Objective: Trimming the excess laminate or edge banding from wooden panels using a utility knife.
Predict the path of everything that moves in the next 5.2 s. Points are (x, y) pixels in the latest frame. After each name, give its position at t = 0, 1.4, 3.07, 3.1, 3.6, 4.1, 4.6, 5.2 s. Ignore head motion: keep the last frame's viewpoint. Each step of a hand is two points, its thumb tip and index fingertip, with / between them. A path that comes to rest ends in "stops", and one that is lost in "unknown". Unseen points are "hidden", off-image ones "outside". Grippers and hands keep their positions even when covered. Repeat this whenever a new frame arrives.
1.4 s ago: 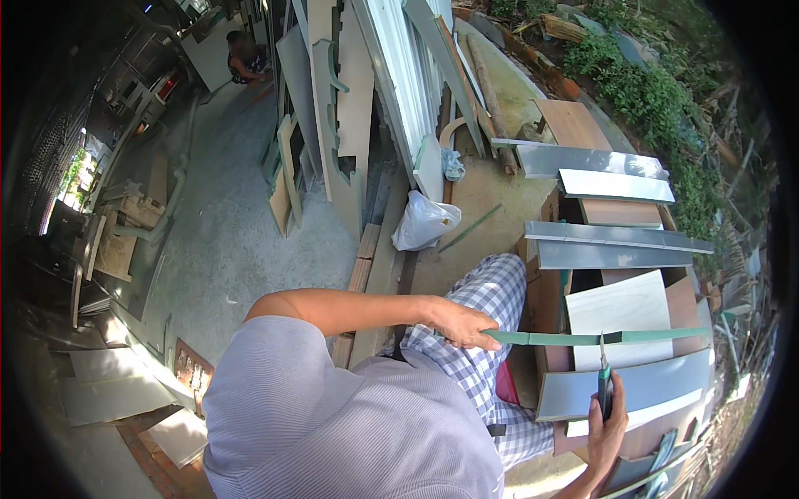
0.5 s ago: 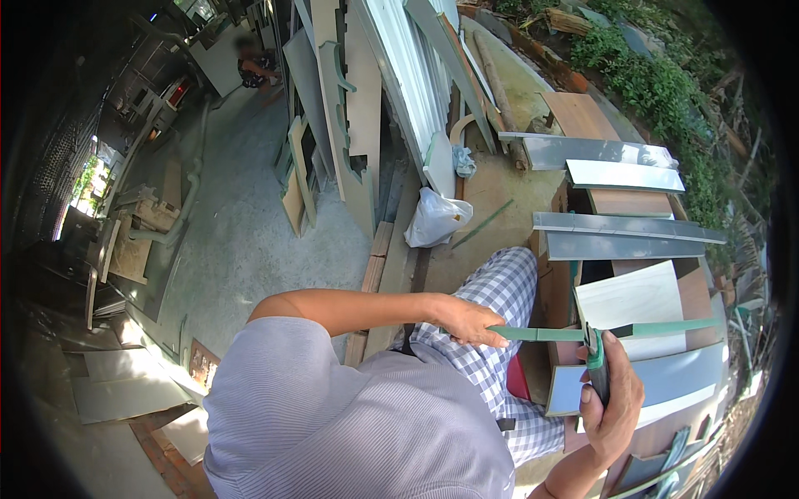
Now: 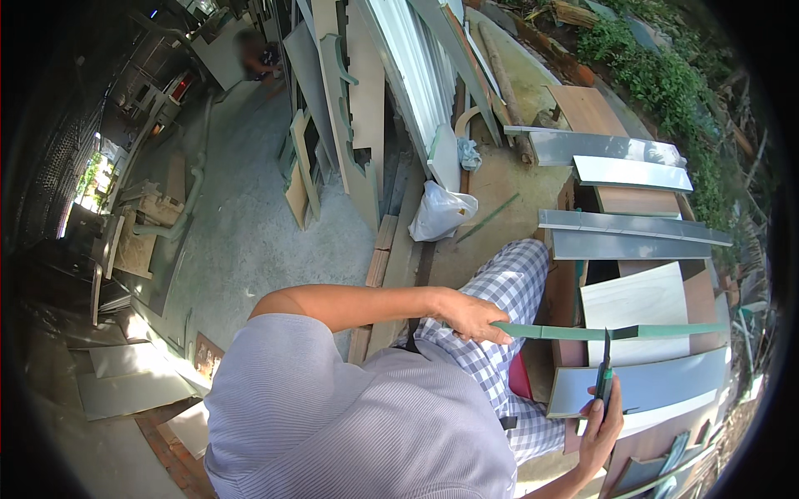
green and black utility knife: (604, 378) (616, 367) (596, 375) (596, 375) (569, 380) (546, 382) (474, 363) (496, 355)
left hand: (514, 340)/(491, 341) (517, 302)/(498, 327) (513, 315)/(492, 336) stops
right hand: (602, 397)/(613, 374) (604, 395)/(625, 367) (607, 380)/(612, 360) (607, 380)/(612, 360) (588, 383)/(586, 362) (557, 390)/(558, 366) (471, 406)/(469, 372) (482, 396)/(488, 363)

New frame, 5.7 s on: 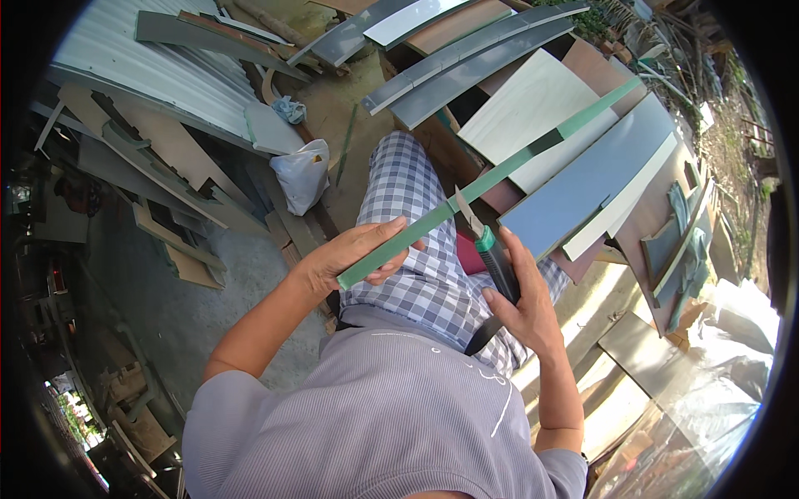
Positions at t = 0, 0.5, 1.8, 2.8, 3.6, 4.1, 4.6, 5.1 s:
green and black utility knife: (487, 245) (605, 232) (634, 223) (621, 262) (591, 159) (524, 72) (533, 116) (422, 205)
notched gray panel with green edge: (522, 156) (563, 161) (609, 189) (603, 184) stops
narrow gray wooden strip: (469, 46) (469, 46) (469, 46) (474, 42) (487, 34) (495, 55) (500, 109) (499, 117)
left hand: (401, 220)/(418, 250) (419, 270)/(409, 263) (510, 256)/(491, 234) (369, 98)/(374, 107) (416, 90)/(402, 85) (407, 136)/(395, 125) (389, 186)/(378, 173) (401, 203)/(390, 185)
right hand: (488, 287)/(502, 229) (595, 230)/(603, 212) (630, 217)/(633, 211) (626, 251)/(631, 245) (586, 153)/(586, 140) (517, 64)/(516, 57) (528, 115)/(524, 103) (457, 241)/(432, 195)

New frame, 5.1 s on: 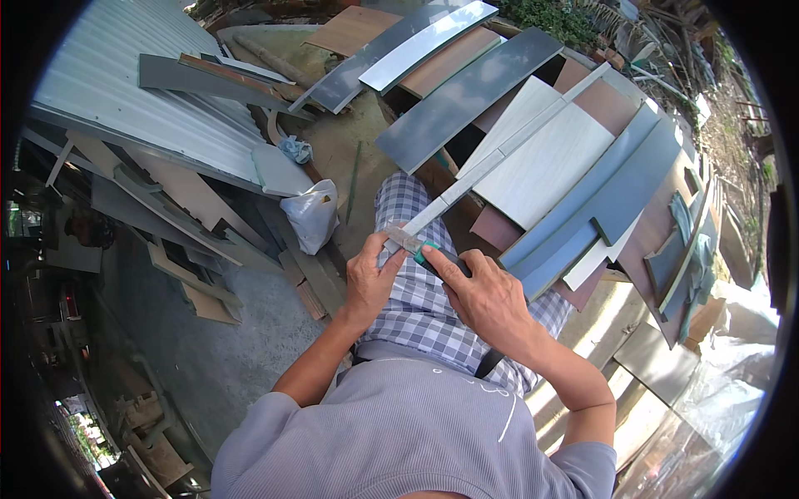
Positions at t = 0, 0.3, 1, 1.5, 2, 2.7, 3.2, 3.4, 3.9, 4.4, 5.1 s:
green and black utility knife: (424, 253) (467, 225) (562, 135) (594, 91) (622, 90) (552, 162) (462, 266) (449, 284) (500, 215) (542, 139) (575, 85)
narrow gray wooden strip: (497, 156) (503, 152) (530, 133) (524, 122) (526, 123) (506, 152) (511, 146) (508, 151) (492, 166) (488, 159) (483, 151)
left hand: (406, 250)/(396, 233) (408, 252)/(397, 234) (397, 254)/(389, 241) (383, 251)/(373, 235) (384, 256)/(375, 237) (418, 237)/(424, 240) (430, 228)/(438, 219) (424, 226)/(444, 224) (398, 253)/(423, 249) (378, 271)/(405, 264) (368, 270)/(392, 268)
right hand: (460, 284)/(433, 245) (497, 262)/(471, 221) (574, 159)/(564, 130) (603, 105)/(594, 85) (630, 100)/(624, 84) (564, 191)/(559, 154) (481, 295)/(468, 264) (473, 305)/(453, 283) (517, 245)/(503, 216) (558, 167)/(546, 138) (583, 102)/(577, 79)

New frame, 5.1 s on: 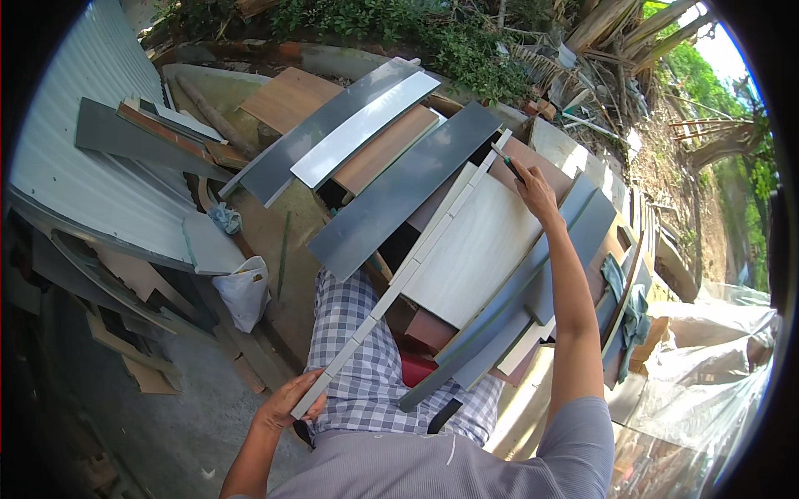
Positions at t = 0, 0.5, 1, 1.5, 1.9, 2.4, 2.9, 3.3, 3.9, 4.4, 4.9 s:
green and black utility knife: (511, 165) (557, 167) (579, 240) (574, 241) (577, 242) (578, 241) (560, 247) (394, 354) (401, 352) (441, 320) (537, 211)
narrow gray wooden strip: (418, 259) (430, 253) (476, 255) (503, 267) stops
wide dark gray panel: (404, 188) (404, 188) (404, 188) (404, 188) (401, 183) (422, 191) (475, 253) stops
left hand: (312, 376)/(334, 370) (319, 373)/(327, 363) (382, 348)/(387, 325) (353, 310)/(355, 299) (325, 227)/(337, 228) (356, 235)/(360, 225) (403, 323)/(397, 301) (398, 330)/(395, 304) (400, 333)/(396, 307) (398, 335)/(392, 312) (391, 334)/(387, 310)
right hand: (518, 182)/(513, 159) (552, 177)/(565, 160) (577, 256)/(592, 243) (566, 259)/(581, 244) (567, 254)/(582, 239) (566, 257)/(580, 241) (549, 266)/(563, 246) (415, 379)/(404, 354) (419, 378)/(408, 356) (459, 345)/(448, 325) (544, 233)/(543, 210)

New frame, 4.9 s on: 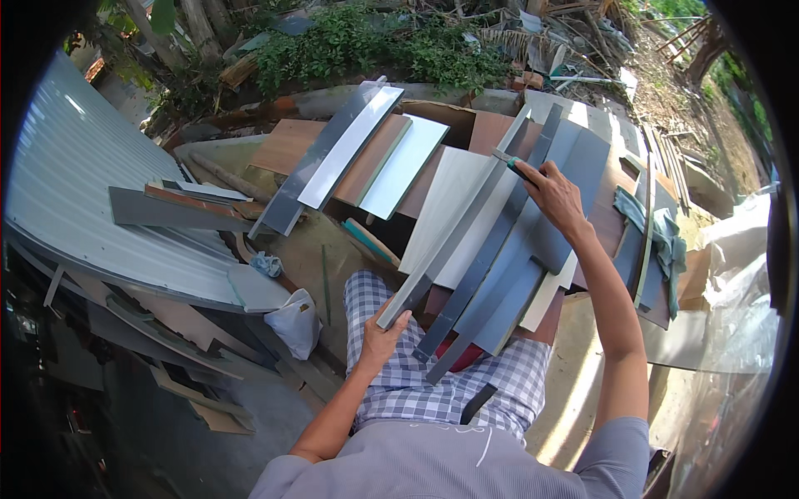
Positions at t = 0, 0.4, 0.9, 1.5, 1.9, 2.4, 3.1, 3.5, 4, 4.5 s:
green and black utility knife: (514, 166) (541, 118) (557, 170) (526, 284) (433, 341) (423, 334) (456, 221) (486, 140) (495, 144) (525, 138)
wide dark gray panel: (462, 225) (468, 213) (457, 213) (448, 228) (430, 234) (430, 249) (419, 252) (420, 246) (415, 233) (433, 239)
left hand: (410, 315)/(403, 296) (408, 314)/(401, 301) (389, 298)/(377, 272) (394, 275)/(397, 259) (383, 302)/(405, 291) (381, 325)/(401, 311) (372, 341)/(394, 331) (371, 340)/(391, 331) (362, 343)/(357, 363) (367, 330)/(382, 322)
right hand: (529, 184)/(520, 163) (544, 132)/(540, 115) (556, 183)/(561, 165) (525, 305)/(532, 279) (451, 367)/(440, 337) (447, 358)/(428, 333) (476, 238)/(462, 215) (498, 155)/(493, 135) (494, 135)/(489, 136) (527, 147)/(529, 139)

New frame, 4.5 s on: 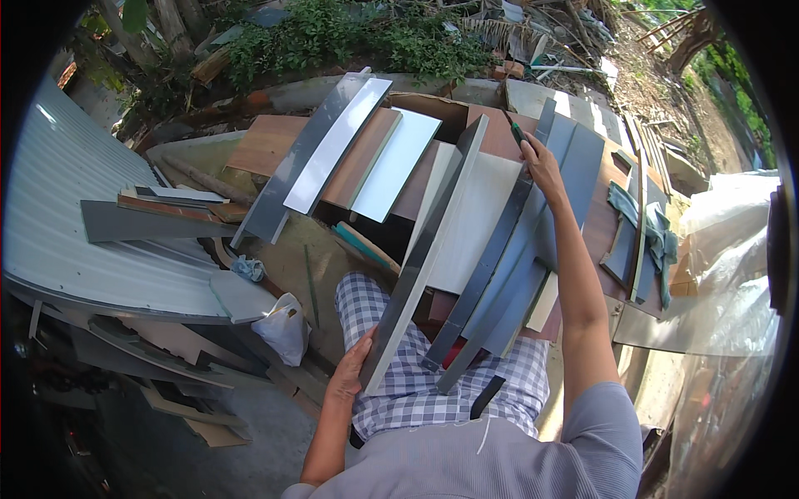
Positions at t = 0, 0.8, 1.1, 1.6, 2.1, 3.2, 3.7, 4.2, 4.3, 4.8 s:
green and black utility knife: (518, 133) (557, 180) (547, 184) (549, 185) (553, 183) (551, 183) (448, 298) (447, 283) (476, 246) (537, 150)
wide dark gray panel: (432, 243) (477, 225) (478, 227) (462, 242) (475, 254) stops
white laminated slat: (335, 143) (335, 143) (335, 143) (335, 143) (331, 142) (424, 223) (448, 238) (451, 238) (454, 236) (449, 230)
left hand: (365, 339)/(379, 329) (402, 274)/(400, 254) (408, 277)/(405, 257) (396, 272)/(393, 259) (297, 190)/(307, 204) (353, 276)/(354, 261) (393, 305)/(382, 289) (392, 314)/(382, 298) (392, 312)/(382, 300) (382, 307)/(375, 295)
right hand: (522, 143)/(522, 133) (557, 199)/(562, 184) (549, 201)/(555, 183) (551, 200)/(555, 182) (554, 197)/(560, 180) (552, 198)/(558, 179) (468, 319)/(462, 288) (470, 309)/(459, 283) (493, 271)/(486, 246) (547, 160)/(543, 156)

